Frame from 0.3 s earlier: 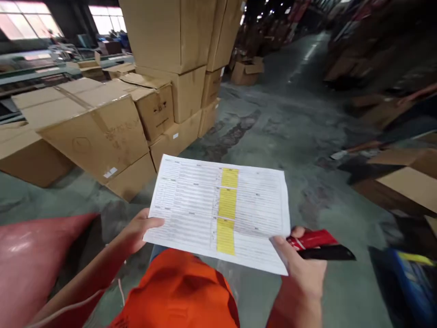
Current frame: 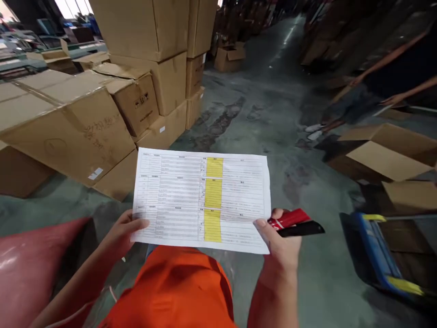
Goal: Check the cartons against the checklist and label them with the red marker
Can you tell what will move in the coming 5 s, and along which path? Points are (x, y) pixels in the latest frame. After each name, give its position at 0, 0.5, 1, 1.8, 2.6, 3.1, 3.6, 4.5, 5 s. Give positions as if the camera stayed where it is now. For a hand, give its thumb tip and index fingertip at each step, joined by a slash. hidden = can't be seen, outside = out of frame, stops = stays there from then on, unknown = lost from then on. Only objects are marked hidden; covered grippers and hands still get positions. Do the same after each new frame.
white checklist with yellow column: (203, 200) (201, 198) (203, 197) (202, 197) (192, 196) (199, 196) (201, 196) (185, 192) (106, 177)
left hand: (154, 220)/(154, 215) (156, 221)/(155, 217) (158, 220)/(157, 215) (161, 218)/(160, 218) (158, 216)/(154, 215) (161, 222)/(157, 216) (162, 214)/(160, 215) (152, 202)/(152, 200) (100, 186)/(101, 189)

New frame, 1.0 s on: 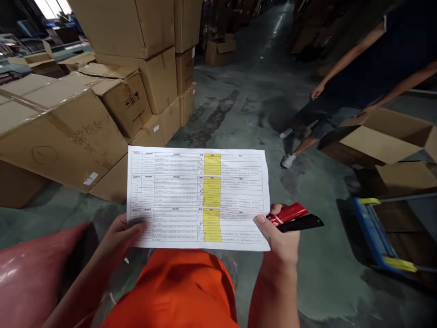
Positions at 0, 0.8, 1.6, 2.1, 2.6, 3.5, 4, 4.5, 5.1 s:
white checklist with yellow column: (198, 197) (197, 197) (186, 197) (194, 196) (196, 195) (180, 192) (99, 183) (119, 168) (168, 182)
red marker: (287, 214) (284, 213) (280, 209) (281, 210) (281, 207) hidden hidden hidden (195, 234)
black marker: (300, 223) (300, 221) (294, 218) (294, 218) (294, 215) hidden hidden hidden (202, 248)
left hand: (151, 225)/(151, 220) (155, 223)/(155, 222) (152, 221)/(148, 220) (155, 227)/(151, 221) (156, 219)/(155, 218) (146, 205)/(147, 203) (93, 193)/(95, 195) (101, 191)/(101, 192) (139, 208)/(138, 204)

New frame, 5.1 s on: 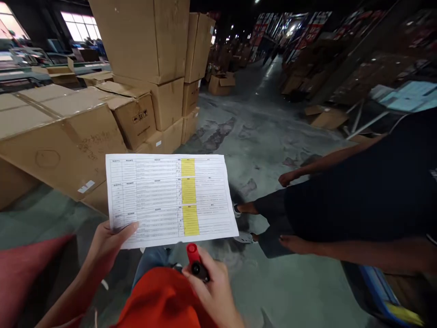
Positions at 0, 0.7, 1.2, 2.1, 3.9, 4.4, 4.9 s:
white checklist with yellow column: (171, 199) (177, 219) (185, 234) (192, 237) hidden hidden (68, 177)
red marker: (194, 256) hidden hidden (201, 270) (55, 160) (45, 157) (138, 180)
black marker: (200, 272) hidden hidden (225, 294) (65, 167) (56, 162) (147, 189)
left hand: (140, 223)/(138, 218) (147, 231)/(148, 229) (156, 253)/(160, 247) (164, 256)/(167, 249) unknown

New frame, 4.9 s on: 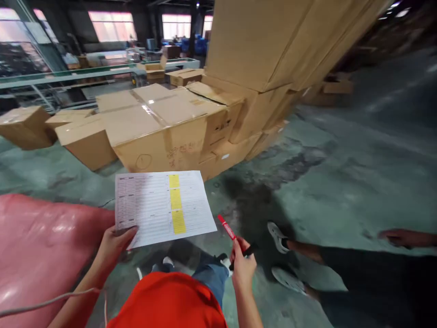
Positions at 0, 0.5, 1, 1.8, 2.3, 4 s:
white checklist with yellow column: (164, 206) (275, 211) (297, 210) (287, 199) (292, 199) (304, 208)
red marker: (229, 230) (320, 288) (354, 282) (346, 270) (334, 256) (332, 259)
black marker: (244, 255) outside (381, 311) (359, 283) (363, 273) (360, 269)
left hand: (139, 229)/(137, 227) (253, 230)/(243, 231) (274, 227)/(259, 222) (261, 209)/(247, 206) (274, 212)/(257, 209) (282, 215)/(271, 212)
right hand: (235, 239)/(236, 238) (340, 305)/(331, 301) (360, 284)/(347, 277) (338, 259)/(330, 261) (350, 253)/(329, 263) (340, 248)/(329, 267)

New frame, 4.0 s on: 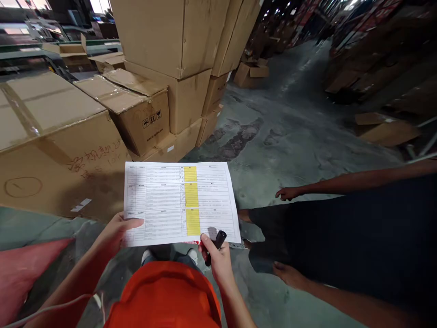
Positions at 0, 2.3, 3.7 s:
white checklist with yellow column: (180, 202) (175, 189) (183, 192)
red marker: (199, 244) (208, 231) hidden
left hand: (147, 221)/(148, 217) (151, 208)/(152, 203) (153, 208)/(160, 205)
right hand: (202, 233)/(200, 251) (205, 249)/(205, 241) unknown

